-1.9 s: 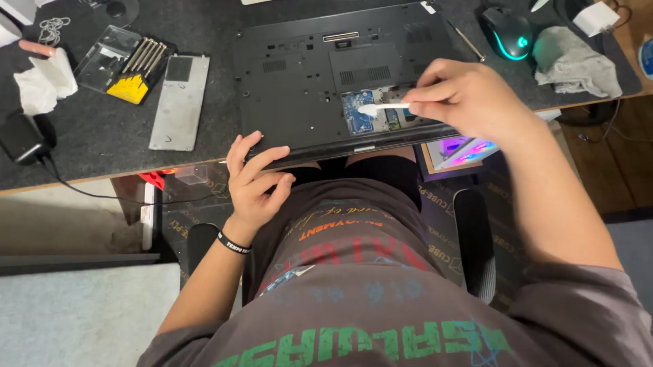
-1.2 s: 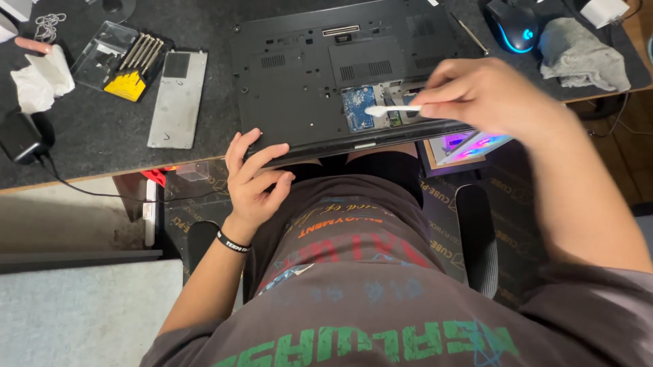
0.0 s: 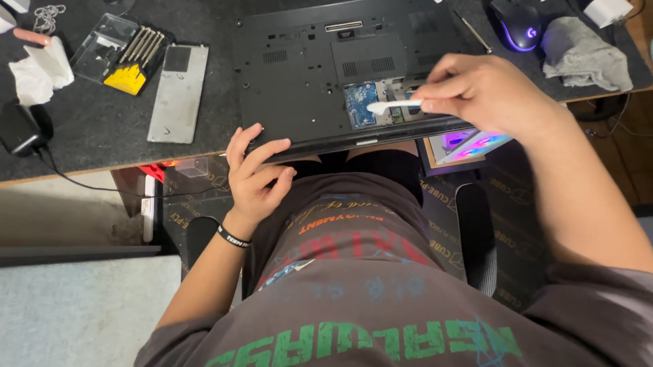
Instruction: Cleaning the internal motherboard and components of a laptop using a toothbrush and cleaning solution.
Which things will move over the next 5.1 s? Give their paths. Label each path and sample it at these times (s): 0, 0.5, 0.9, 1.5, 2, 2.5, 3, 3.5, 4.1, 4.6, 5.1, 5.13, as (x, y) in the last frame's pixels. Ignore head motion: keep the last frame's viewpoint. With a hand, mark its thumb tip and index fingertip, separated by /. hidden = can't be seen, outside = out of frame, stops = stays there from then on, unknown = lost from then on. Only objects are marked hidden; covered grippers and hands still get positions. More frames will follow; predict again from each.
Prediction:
white toothbrush: (418, 103) (411, 97) (418, 98) (418, 87) (424, 103) (430, 105) (426, 122) (409, 93) (408, 91) (401, 84) stops
left hand: (291, 168)/(290, 176) (293, 170)/(289, 177) (293, 169)/(289, 176) (318, 197)/(313, 190) (349, 196)/(349, 173) (348, 189)/(349, 171) (309, 178)/(306, 153) (276, 172)/(243, 127) (274, 202)/(266, 175) (294, 163)/(317, 157) (274, 140)/(305, 122) (268, 140)/(298, 121)
right hand: (429, 108)/(415, 97) (421, 101)/(410, 90) (429, 103)/(417, 92) (428, 94)/(422, 81) (435, 112)/(435, 111) (443, 107)/(447, 117) (441, 130)/(432, 124) (417, 98)/(405, 85) (418, 96)/(405, 83) (410, 89)/(395, 79) (413, 84)/(397, 73) (415, 86)/(399, 74)

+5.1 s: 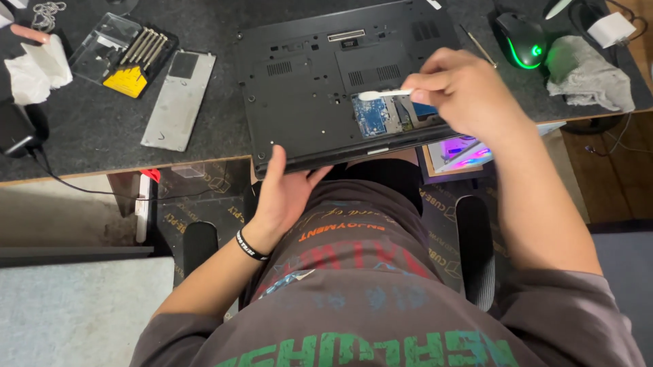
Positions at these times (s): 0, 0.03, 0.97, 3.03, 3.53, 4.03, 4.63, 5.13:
white toothbrush: (410, 92) (409, 93) (421, 99) (428, 107) (428, 115) (426, 125) (387, 140) (385, 169)
left hand: (277, 148)/(309, 130) (272, 149)/(302, 129) (227, 135)/(246, 124) unknown
right hand: (419, 95)/(404, 84) (421, 98)/(406, 85) (433, 102)/(416, 93) (441, 121)/(436, 100) (440, 124)/(435, 106) (440, 143)/(425, 130) (397, 160)/(396, 140) (397, 181)/(392, 160)

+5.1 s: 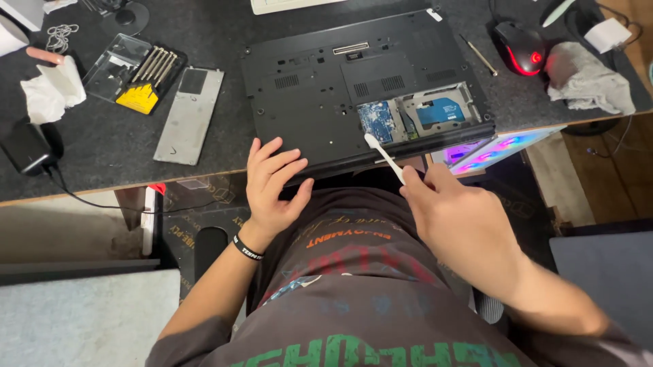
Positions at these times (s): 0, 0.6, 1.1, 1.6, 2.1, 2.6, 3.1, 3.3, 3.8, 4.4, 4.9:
white toothbrush: (399, 172) (433, 109) (454, 109) (480, 109) (451, 155) (446, 151) (439, 155) (433, 154) (421, 165) (419, 148) (437, 159)
left hand: (311, 179)/(305, 162) (313, 179)/(306, 163) (315, 179)/(307, 164) (325, 191)/(320, 180) (329, 188)/(325, 179) (326, 185)/(324, 179) (325, 187)/(313, 167) stops
right hand: (411, 184)/(405, 164) (440, 126)/(429, 110) (461, 127)/(458, 105) (477, 175)/(477, 135) (455, 219)/(441, 162) (460, 188)/(443, 135) (442, 172)/(436, 141) (433, 169)/(426, 146) (426, 171)/(417, 154) (418, 163)/(414, 145) (450, 165)/(435, 150)

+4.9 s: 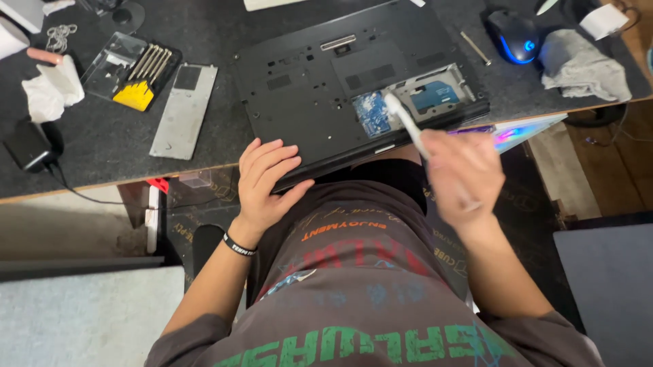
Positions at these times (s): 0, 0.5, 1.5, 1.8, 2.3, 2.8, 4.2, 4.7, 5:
white toothbrush: (423, 147) (395, 170) (393, 148) (394, 156) (417, 162) (391, 161) (419, 141) (363, 139) (334, 136)
left hand: (315, 179)/(301, 158) (315, 179)/(301, 157) (315, 179)/(301, 157) (316, 179)/(302, 157) (316, 178)/(302, 157) (316, 179)/(301, 157) (306, 176)/(285, 150) (331, 210)/(323, 179) (331, 199)/(311, 167)
right hand: (435, 152)/(421, 137) (398, 177)/(389, 161) (400, 156)/(392, 141) (406, 165)/(394, 152) (418, 171)/(408, 156) (401, 171)/(389, 158) (418, 144)/(417, 128) (331, 145)/(358, 153) (289, 138)/(325, 148)

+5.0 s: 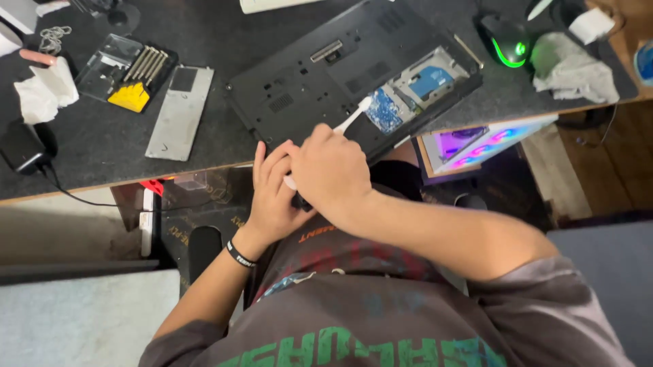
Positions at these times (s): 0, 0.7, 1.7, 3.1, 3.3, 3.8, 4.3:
white toothbrush: (331, 137) (321, 121) (424, 120) (421, 156) (404, 146) (422, 143) (494, 94)
left hand: (328, 199)/(308, 168) (319, 189)/(307, 167) (287, 162)/(285, 147) (290, 162)/(287, 147) (291, 161)/(287, 147) (294, 170)/(285, 148) (271, 169)/(260, 169)
right hand: (286, 139)/(323, 149) (278, 121)/(298, 91) (432, 130)/(425, 121) (429, 151)/(420, 146) (415, 149)/(408, 146) (430, 147)/(424, 142) (553, 167)/(517, 106)

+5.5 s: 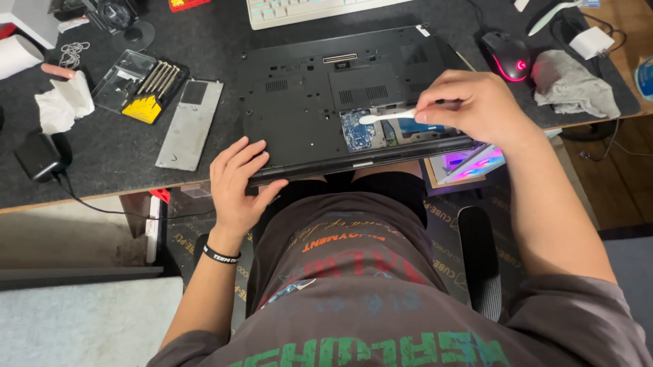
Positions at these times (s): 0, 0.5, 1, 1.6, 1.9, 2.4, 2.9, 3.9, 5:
white toothbrush: (416, 113) (406, 116) (407, 110) (414, 123) (413, 129) (414, 137) (426, 160) (412, 104) (419, 126)
right hand: (417, 120)/(417, 108) (410, 121)/(408, 108) (414, 120)/(411, 109) (420, 131)/(416, 119) (420, 136)/(415, 122) (421, 146)/(419, 138) (424, 162)/(426, 159) (416, 112)/(412, 98) (425, 131)/(421, 117)

